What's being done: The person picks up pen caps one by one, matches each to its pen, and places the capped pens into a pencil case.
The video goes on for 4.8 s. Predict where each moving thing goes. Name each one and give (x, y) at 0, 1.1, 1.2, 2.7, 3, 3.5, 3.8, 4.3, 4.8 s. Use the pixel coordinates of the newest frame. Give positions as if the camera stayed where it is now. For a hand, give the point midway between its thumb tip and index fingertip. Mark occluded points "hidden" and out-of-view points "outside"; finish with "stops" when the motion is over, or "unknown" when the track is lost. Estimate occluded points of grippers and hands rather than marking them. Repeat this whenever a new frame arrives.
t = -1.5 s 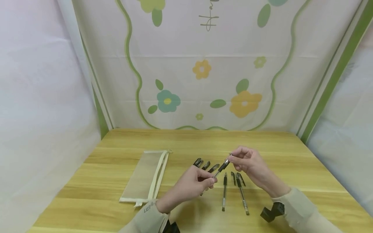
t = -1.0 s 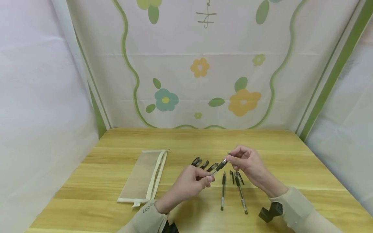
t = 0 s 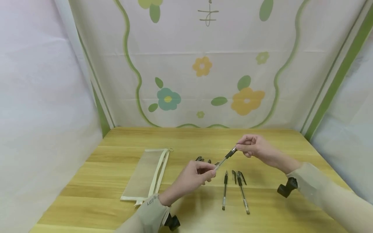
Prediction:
black gel pen: (224, 161) (210, 185) (210, 185) (213, 178) stops
black gel pen: (225, 190) (225, 190) (225, 190) (224, 191) (225, 191) (224, 191) (224, 189) (223, 188) (220, 179)
left hand: (217, 174) (214, 200) (214, 200) (228, 188) (228, 191) (227, 193) (226, 194) (226, 193) (223, 182)
right hand: (238, 149) (218, 164) (218, 164) (246, 169) (247, 170) (247, 170) (247, 171) (246, 170) (244, 170)

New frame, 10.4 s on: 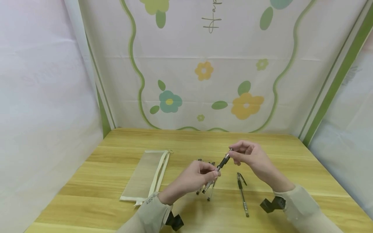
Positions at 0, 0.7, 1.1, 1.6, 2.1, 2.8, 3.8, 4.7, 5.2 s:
black gel pen: (217, 170) (209, 159) (209, 159) (208, 158) (216, 155) (230, 186) (226, 181) stops
black pen cap: (229, 154) (232, 154) (231, 158) (228, 159) (232, 153) (233, 171) (227, 171) stops
left hand: (221, 178) (215, 165) (215, 166) (215, 166) (219, 167) (229, 207) (229, 206) (244, 198) (243, 202)
right hand: (231, 153) (236, 157) (237, 160) (235, 160) (239, 153) (234, 167) (237, 165) (247, 166) (246, 167)

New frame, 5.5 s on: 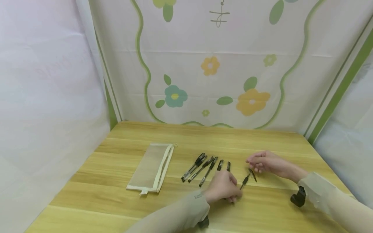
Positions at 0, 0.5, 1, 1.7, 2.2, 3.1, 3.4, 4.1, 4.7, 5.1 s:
black gel pen: (228, 169) (229, 172) (230, 172) (230, 174) (230, 175) (227, 180) stops
black gel pen: (240, 189) (240, 189) (238, 189) (239, 190) (241, 188) (234, 177) (226, 166) (225, 163) (222, 158) (220, 156)
black pen cap: (253, 175) (254, 174) (254, 174) (254, 174) (254, 174) (254, 174) (254, 174) (253, 171) (258, 151) (254, 149)
left hand: (242, 192) (241, 192) (238, 194) (239, 196) (240, 194) (229, 182) (223, 172) (222, 169) (221, 165) (220, 164)
right hand: (250, 163) (253, 162) (254, 163) (256, 163) (255, 163) (258, 168) (255, 171) (254, 173) (258, 149) (253, 144)

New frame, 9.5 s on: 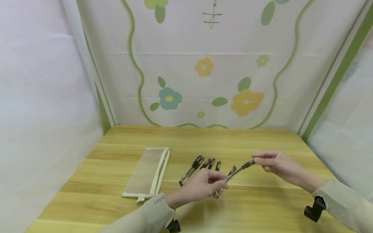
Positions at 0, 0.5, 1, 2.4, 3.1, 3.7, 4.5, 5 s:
black gel pen: (236, 172) (241, 178) (239, 177) (239, 181) stops
left hand: (229, 183) (237, 195) (236, 195) (232, 192) (173, 154) (159, 160) (157, 165) (153, 168)
right hand: (255, 160) (252, 162) (250, 163) (248, 161) (237, 154) (222, 157) (209, 163) (203, 159)

